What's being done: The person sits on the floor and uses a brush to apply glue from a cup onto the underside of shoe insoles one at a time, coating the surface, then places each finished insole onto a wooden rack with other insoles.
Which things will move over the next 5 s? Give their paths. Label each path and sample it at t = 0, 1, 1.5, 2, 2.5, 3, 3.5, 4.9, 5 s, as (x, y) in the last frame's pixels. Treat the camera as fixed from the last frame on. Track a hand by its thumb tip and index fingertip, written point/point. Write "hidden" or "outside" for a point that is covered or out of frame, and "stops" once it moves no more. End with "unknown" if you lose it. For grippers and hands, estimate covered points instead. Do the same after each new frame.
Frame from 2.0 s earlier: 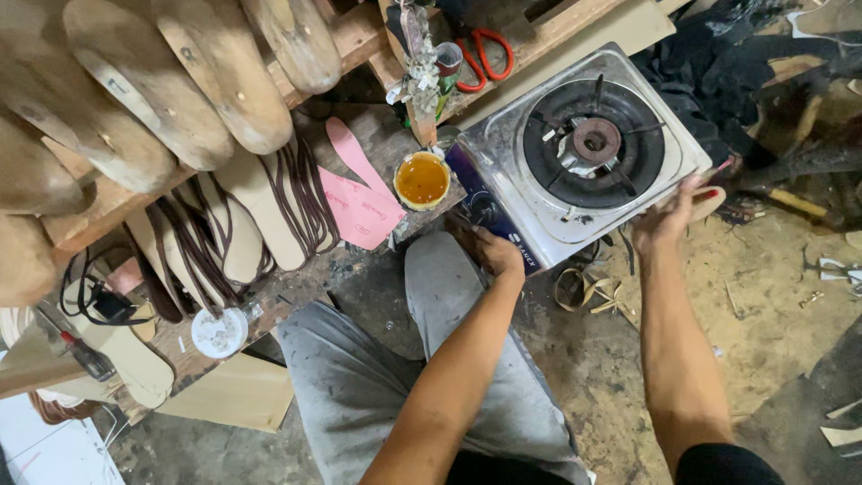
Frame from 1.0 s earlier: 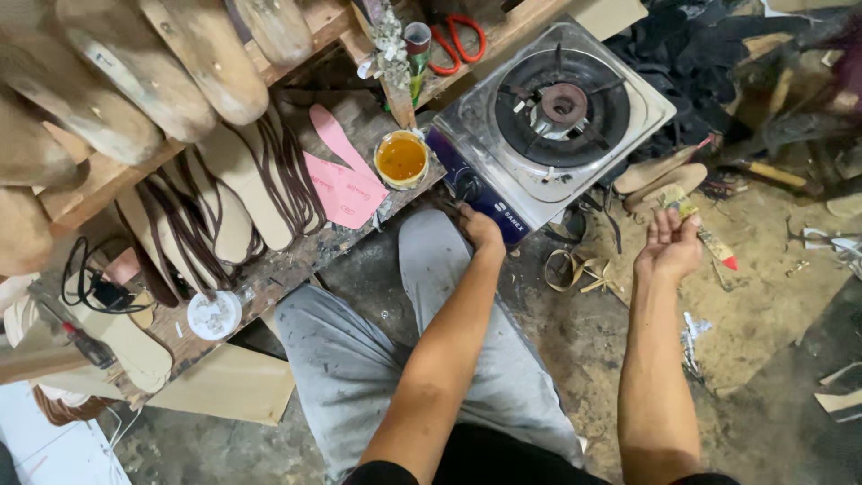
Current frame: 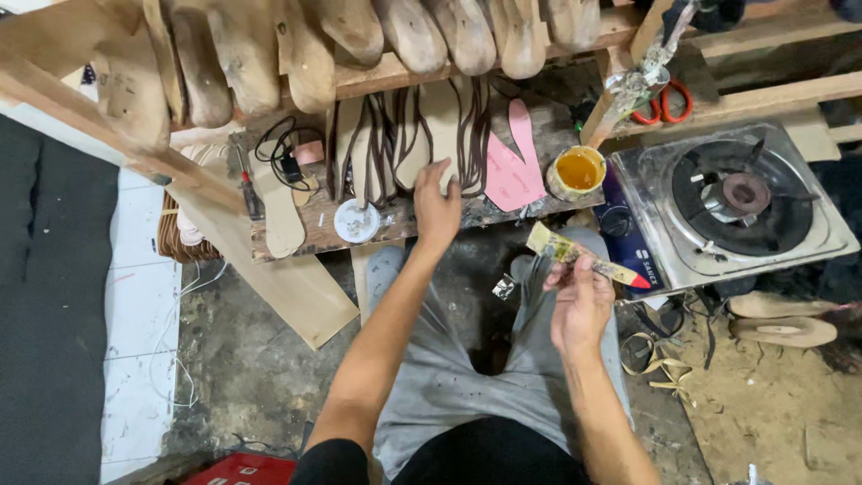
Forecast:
red-tipped glue brush: (587, 259) (649, 202) (582, 170) (582, 182) (532, 212) (492, 296) (490, 357) (585, 169) (588, 172)
beige insole with brown edging: (440, 132) (433, 285) (413, 320) (443, 314) (469, 316) (458, 269) (437, 277) (419, 298) (432, 296)
left hand: (453, 179)/(447, 156) (398, 296)/(423, 249) (370, 302)/(382, 299) (413, 295)/(427, 253) (445, 294)/(460, 245) (412, 251)/(432, 214) (411, 261)/(397, 228) (359, 295)/(400, 254) (374, 289)/(413, 252)
right hand: (589, 261)/(573, 248) (625, 199)/(623, 196) (571, 180)/(588, 172) (572, 201)/(585, 192) (501, 223)/(500, 217) (469, 310)/(464, 301) (467, 358)/(453, 342) (585, 183)/(593, 178) (578, 187)/(590, 182)

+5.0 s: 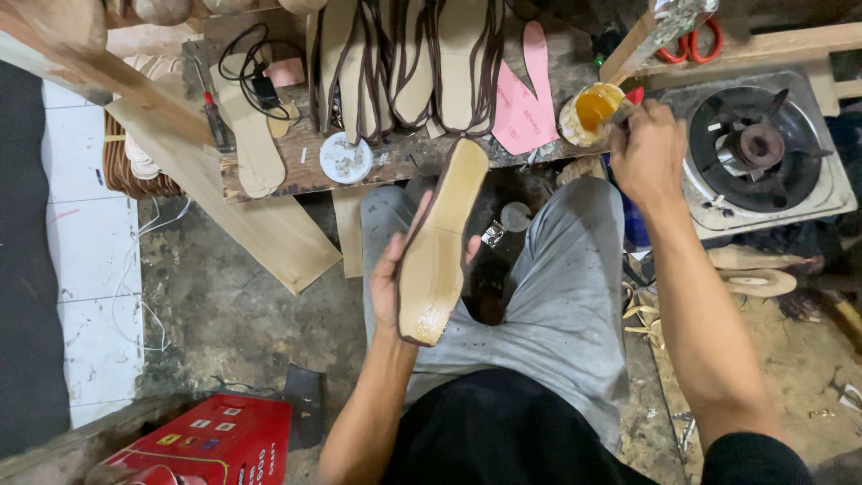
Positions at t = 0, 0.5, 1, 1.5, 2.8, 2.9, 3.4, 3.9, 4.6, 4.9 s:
red-tipped glue brush: (622, 112) (575, 160) (489, 336) (508, 317) (581, 227) (578, 197) (654, 172) (640, 195) stops
beige insole with brown edging: (442, 242) (484, 236) (457, 212) (432, 199) (450, 204) (483, 220) (440, 110) outside outside outside
left hand: (392, 235)/(432, 194) (450, 235)/(480, 184) (421, 208)/(449, 162) (399, 202)/(422, 153) (411, 211)/(446, 167) (436, 211)/(483, 185) (392, 226)/(386, 175) outside outside outside
right hand: (610, 129)/(623, 124) (535, 173)/(531, 164) (487, 338)/(467, 314) (491, 308)/(483, 292) (562, 249)/(551, 240) (586, 205)/(554, 190) (654, 180)/(636, 157) (641, 195)/(618, 180) stops

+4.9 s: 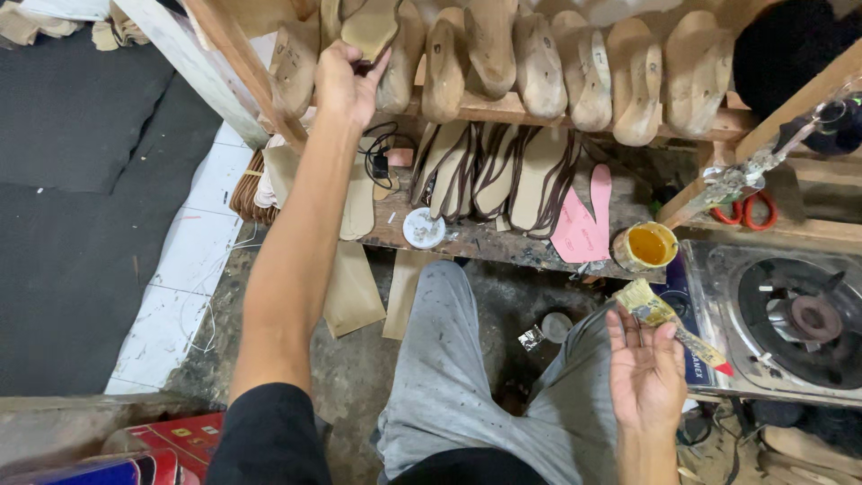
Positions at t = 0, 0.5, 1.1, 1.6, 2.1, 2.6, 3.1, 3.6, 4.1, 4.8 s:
red-tipped glue brush: (675, 327) (665, 321) (662, 323) (655, 326) (670, 351) (655, 343) (677, 252) (660, 252) (643, 271) (536, 389)
beige insole with brown edging: (372, 26) (361, 28) (359, 42) (369, 68) (369, 68) (369, 68) (369, 68) (369, 68) (369, 68) hidden
beige insole with brown edging: (536, 178) (536, 178) (536, 178) (536, 178) (545, 168) (536, 201) (510, 263) (498, 290) (545, 300) (512, 280)
left hand: (353, 47)/(355, 43) (358, 47)/(359, 35) (344, 69)/(348, 64) (415, 172)/(416, 153) (545, 201)/(529, 177) (534, 223)/(519, 186) (443, 293)/(479, 281) (455, 298)/(485, 277) (511, 309)/(536, 275) (489, 281)/(498, 243)
right hand: (674, 329)/(654, 312) (665, 323)/(644, 303) (664, 324)/(643, 304) (656, 327)/(637, 311) (670, 355)/(654, 344) (652, 344)/(639, 339) (665, 258)/(672, 248) (654, 263)/(666, 266) (611, 274)/(613, 268) (515, 385)/(512, 363)

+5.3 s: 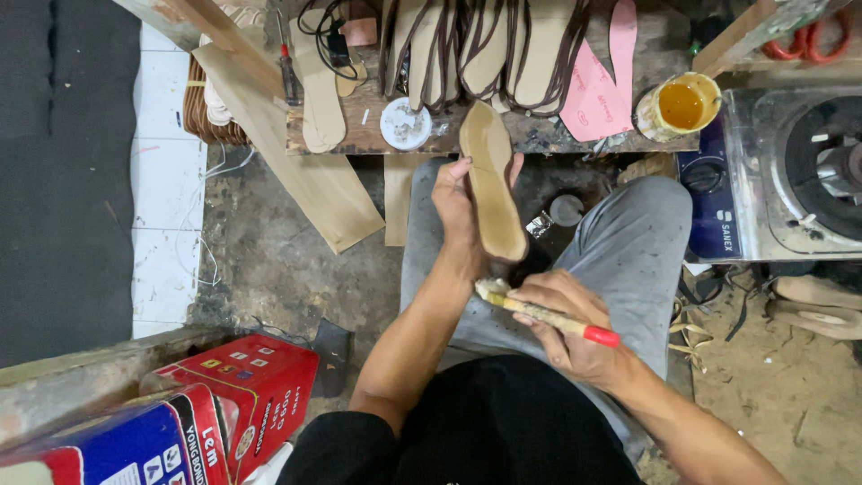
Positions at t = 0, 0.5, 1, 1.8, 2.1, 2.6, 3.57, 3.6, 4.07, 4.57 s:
red-tipped glue brush: (545, 314) (755, 92) (716, 89) (587, 212) (548, 291) (566, 253) (632, 192) (630, 187) (737, 147) (687, 185)
beige insole with brown edging: (493, 182) (425, 179) (474, 222) (521, 194) (506, 188) (516, 195) (525, 195) (537, 203) (587, 150) hidden
left hand: (467, 155)/(490, 128) (390, 200)/(450, 159) (449, 219)/(476, 179) (473, 176)/(529, 152) (489, 185)/(501, 139) (493, 184)/(517, 142) (498, 179)/(539, 150) (506, 181)/(555, 160) (498, 227)/(519, 190) unknown
right hand: (534, 305)/(529, 287) (721, 107)/(733, 94) (695, 111)/(712, 110) (553, 222)/(549, 213) (530, 294)/(518, 273) (545, 254)/(536, 233) (641, 196)/(608, 176) (642, 187)/(602, 166) (749, 160)/(714, 121) (693, 191)/(663, 164)

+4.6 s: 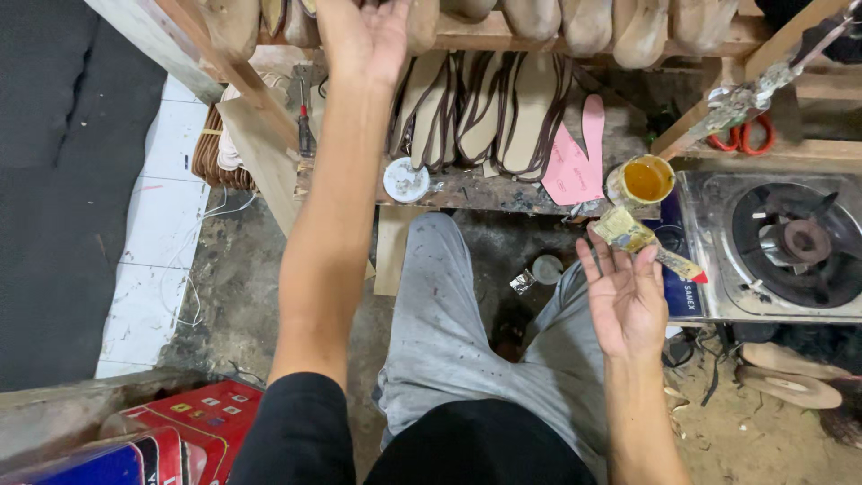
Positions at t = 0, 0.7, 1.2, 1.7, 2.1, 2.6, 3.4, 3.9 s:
red-tipped glue brush: (651, 247) (656, 250) (652, 248) (653, 263) (672, 249) (669, 176) (656, 193) (592, 252)
beige insole with brown edging: (529, 113) (529, 113) (529, 113) (565, 86) (550, 184) (535, 242) (586, 232) (609, 209)
right hand: (656, 251)/(631, 228) (660, 253)/(636, 231) (657, 252)/(635, 236) (658, 267)/(638, 257) (672, 249)/(657, 248) (652, 187)/(667, 183) (626, 199)/(626, 192) (562, 260)/(559, 249)

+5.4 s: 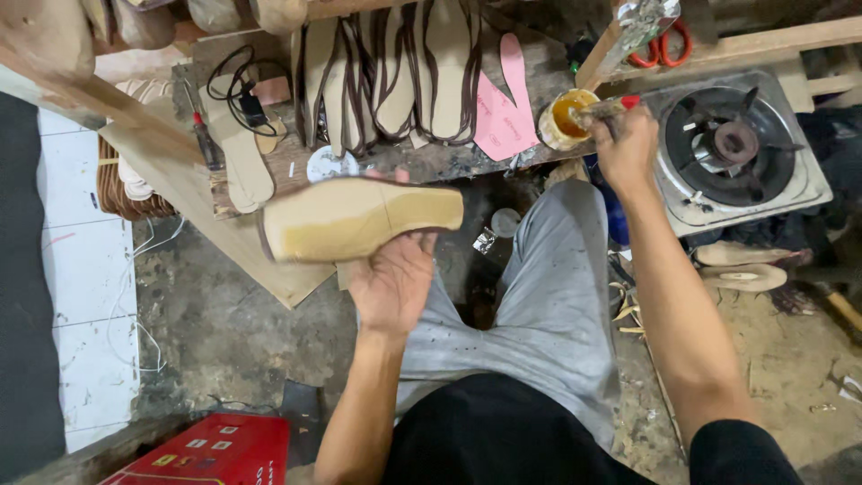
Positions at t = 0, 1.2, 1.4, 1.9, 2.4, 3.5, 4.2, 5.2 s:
red-tipped glue brush: (603, 109) (530, 215) (520, 251) (535, 216) (517, 289) (609, 190) (618, 211) (611, 201)
beige insole with brown edging: (361, 218) (473, 220) (468, 216) (461, 217) (406, 194) (537, 199) outside hidden
left hand: (346, 229)/(391, 178) (423, 198)/(473, 167) (419, 194)/(464, 164) (430, 201)/(454, 163) (380, 202)/(372, 158) (471, 258)/(477, 225) outside outside
right hand: (595, 121)/(604, 115) (502, 228)/(497, 220) (489, 265)/(486, 258) (506, 237)/(500, 227) (490, 287)/(489, 271) (614, 198)/(594, 178) (619, 216)/(599, 215) (613, 206)/(593, 201)

